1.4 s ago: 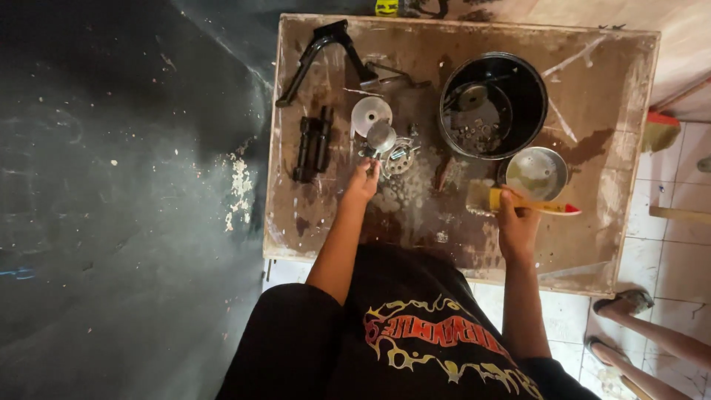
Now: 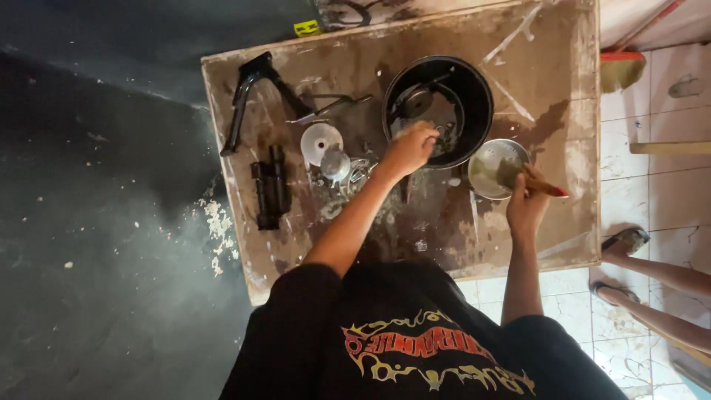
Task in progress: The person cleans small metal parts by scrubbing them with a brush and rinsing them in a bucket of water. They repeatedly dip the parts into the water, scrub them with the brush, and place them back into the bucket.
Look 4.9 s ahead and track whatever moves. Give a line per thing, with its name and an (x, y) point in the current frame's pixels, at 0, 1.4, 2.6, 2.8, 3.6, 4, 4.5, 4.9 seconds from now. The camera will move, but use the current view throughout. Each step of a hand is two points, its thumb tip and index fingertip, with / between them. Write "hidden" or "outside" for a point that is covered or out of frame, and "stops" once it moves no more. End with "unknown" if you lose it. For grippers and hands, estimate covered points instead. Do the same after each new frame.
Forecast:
yellow paintbrush with red tip: (531, 183) (507, 176) (552, 196) (543, 196) (392, 192) (406, 180) (396, 191) (375, 211)
handful of small dark metal fasteners: hidden (430, 135) (411, 144) (411, 146) (385, 163) (383, 162) (365, 171) (364, 176)
left hand: (430, 135)/(435, 129) (424, 113)/(434, 119) (398, 132)/(416, 121) (403, 131)/(419, 119) (372, 136)/(402, 125) (369, 137)/(387, 135) (345, 140)/(368, 136) (343, 140)/(376, 125)
right hand: (520, 174)/(526, 164) (501, 175)/(507, 167) (549, 186)/(560, 176) (536, 184)/(546, 171) (383, 192)/(380, 178) (387, 183)/(389, 169) (376, 199)/(375, 182) (366, 210)/(365, 199)

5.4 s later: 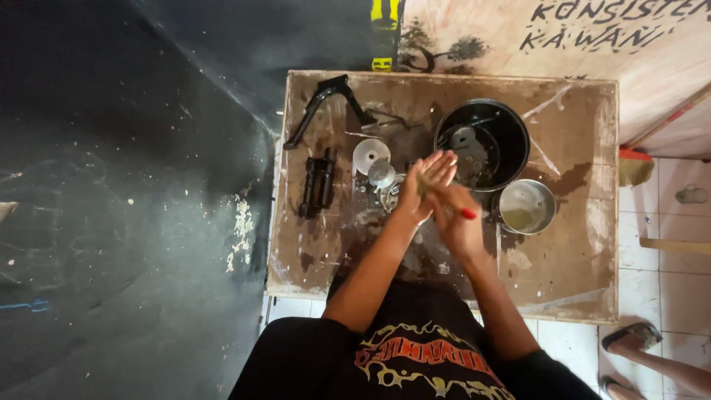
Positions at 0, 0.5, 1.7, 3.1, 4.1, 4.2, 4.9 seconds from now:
yellow paintbrush with red tip: (447, 198) (454, 194) (449, 198) (456, 194) (445, 196) (467, 187) (456, 185)
left hand: (421, 159)/(443, 152) (434, 158)/(453, 155) (406, 153)/(431, 143) (407, 162)/(425, 158) (412, 169)/(436, 164) (420, 169)/(442, 167) (414, 159)/(439, 167)
right hand: (435, 197)/(437, 185) (439, 191)/(444, 179) (429, 198)/(431, 186) (434, 198)/(437, 183) (438, 193)/(442, 180) (449, 185)/(453, 176) (442, 185)/(445, 172)

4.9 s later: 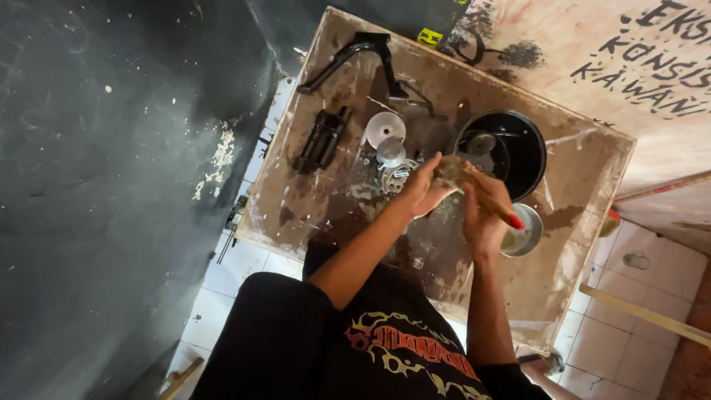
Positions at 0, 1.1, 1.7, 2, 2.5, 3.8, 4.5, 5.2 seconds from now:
yellow paintbrush with red tip: (480, 193) (541, 262) (548, 261) (549, 270) (565, 267) (527, 251) (534, 246) (539, 246)
handful of small dark metal fasteners: (444, 176) (364, 176) (383, 164) stops
left hand: (441, 153)/(462, 169) (365, 178)/(360, 173) (490, 203)/(495, 202) (490, 204)/(490, 203) (500, 205)/(489, 206) (513, 175)/(493, 185) (490, 171)/(495, 178) (487, 168)/(495, 174)
right hand: (466, 188)/(473, 177) (539, 256)/(547, 251) (543, 255)/(547, 252) (542, 259)/(548, 256) (558, 258)/(564, 253) (530, 244)/(536, 244) (530, 243)/(536, 245) (536, 238)/(540, 239)

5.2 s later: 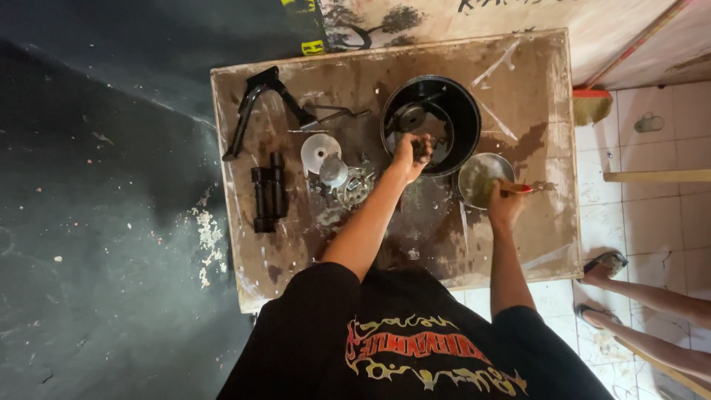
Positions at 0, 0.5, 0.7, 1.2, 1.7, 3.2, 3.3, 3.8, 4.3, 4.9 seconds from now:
yellow paintbrush with red tip: (502, 186) (498, 183) (521, 188) (443, 147) (437, 144) (462, 194) (468, 196) (454, 199) (461, 208) (389, 207)
handful of metal nuts and washers: (421, 149) (419, 146) (420, 141) (420, 146) (418, 151) (390, 188) (389, 186) (367, 197) (346, 193) (365, 196)
left hand: (417, 135)/(427, 137) (419, 131)/(423, 134) (417, 125)/(425, 130) (415, 121)/(431, 127) (412, 127)/(431, 128) (389, 164)/(396, 168) (385, 165)/(388, 171) (355, 174)/(357, 194) (333, 171)/(337, 183) (354, 177)/(377, 164)
right hand: (495, 179)/(500, 178) (492, 179)/(497, 178) (526, 178)/(528, 174) (428, 146)/(437, 132) (424, 145)/(426, 129) (447, 188)/(449, 177) (453, 190)/(456, 179) (432, 193)/(440, 180) (440, 203)/(444, 191) (375, 204)/(379, 192)

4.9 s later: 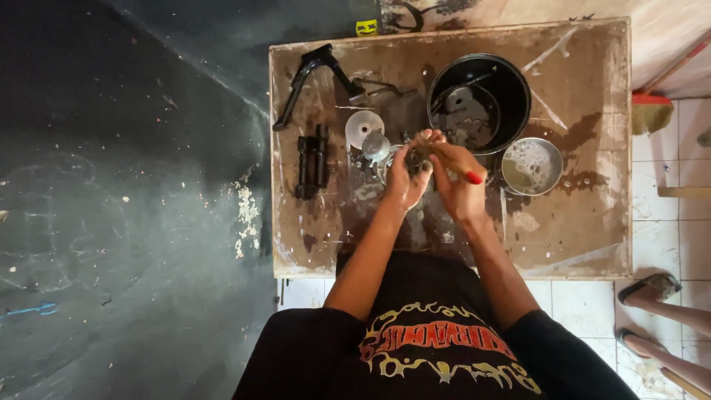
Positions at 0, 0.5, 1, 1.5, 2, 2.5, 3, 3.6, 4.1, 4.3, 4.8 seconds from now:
yellow paintbrush with red tip: (447, 161) (513, 160) (522, 190) (518, 181) (449, 160) (434, 164) (439, 150) (441, 152) (432, 131) (436, 139) (473, 142)
handful of metal nuts and washers: (416, 162) (419, 178) (423, 187) (420, 180) (411, 160) (407, 161) (405, 153) (401, 139) (398, 126) (394, 132) (385, 131)
left hand: (407, 141)/(431, 130) (417, 162)/(423, 168) (424, 174)/(424, 177) (419, 168)/(424, 167) (398, 131)/(430, 133) (382, 134)/(426, 129) (375, 132)/(419, 125) (359, 116)/(409, 104) (360, 111)/(413, 103) (357, 114)/(398, 103) (388, 128)/(388, 113)
right hand: (432, 158)/(438, 145) (488, 156)/(497, 145) (498, 186)/(504, 176) (495, 176)/(501, 166) (423, 166)/(426, 153) (417, 171)/(419, 153) (416, 155)/(420, 136) (420, 144)/(425, 131) (414, 136)/(418, 119) (408, 144)/(412, 128) (447, 137)/(454, 123)

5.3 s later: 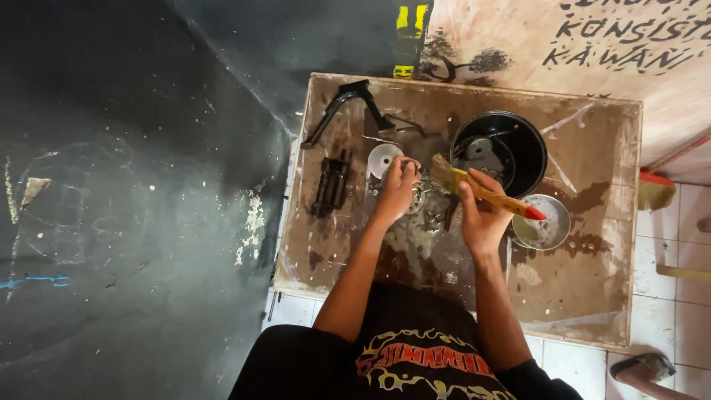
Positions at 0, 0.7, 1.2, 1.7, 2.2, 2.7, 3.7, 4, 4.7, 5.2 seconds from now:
yellow paintbrush with red tip: (487, 191) (492, 192) (460, 181) (477, 176) (477, 190) (459, 196) (473, 212) (484, 198) (473, 197) (473, 202)
handful of metal nuts and washers: (410, 168) (418, 169) (416, 176) (419, 177) (415, 192) (416, 186) (418, 195) (418, 194) stops
left hand: (414, 164)/(417, 165) (409, 164)/(421, 147) (420, 178)/(417, 165) (422, 178)/(425, 174) (408, 174)/(425, 181) (420, 187)/(425, 184) (409, 179)/(431, 188) (416, 185)/(440, 190) (407, 169)/(436, 170) (400, 170)/(430, 167)
right hand: (464, 185)/(472, 172) (466, 185)/(477, 172) (440, 179)/(449, 164) (458, 174)/(458, 164) (457, 183)/(464, 172) (439, 197)/(446, 185) (444, 202)/(454, 189) (448, 196)/(457, 181) (452, 187)/(459, 174) (453, 190)/(459, 177)

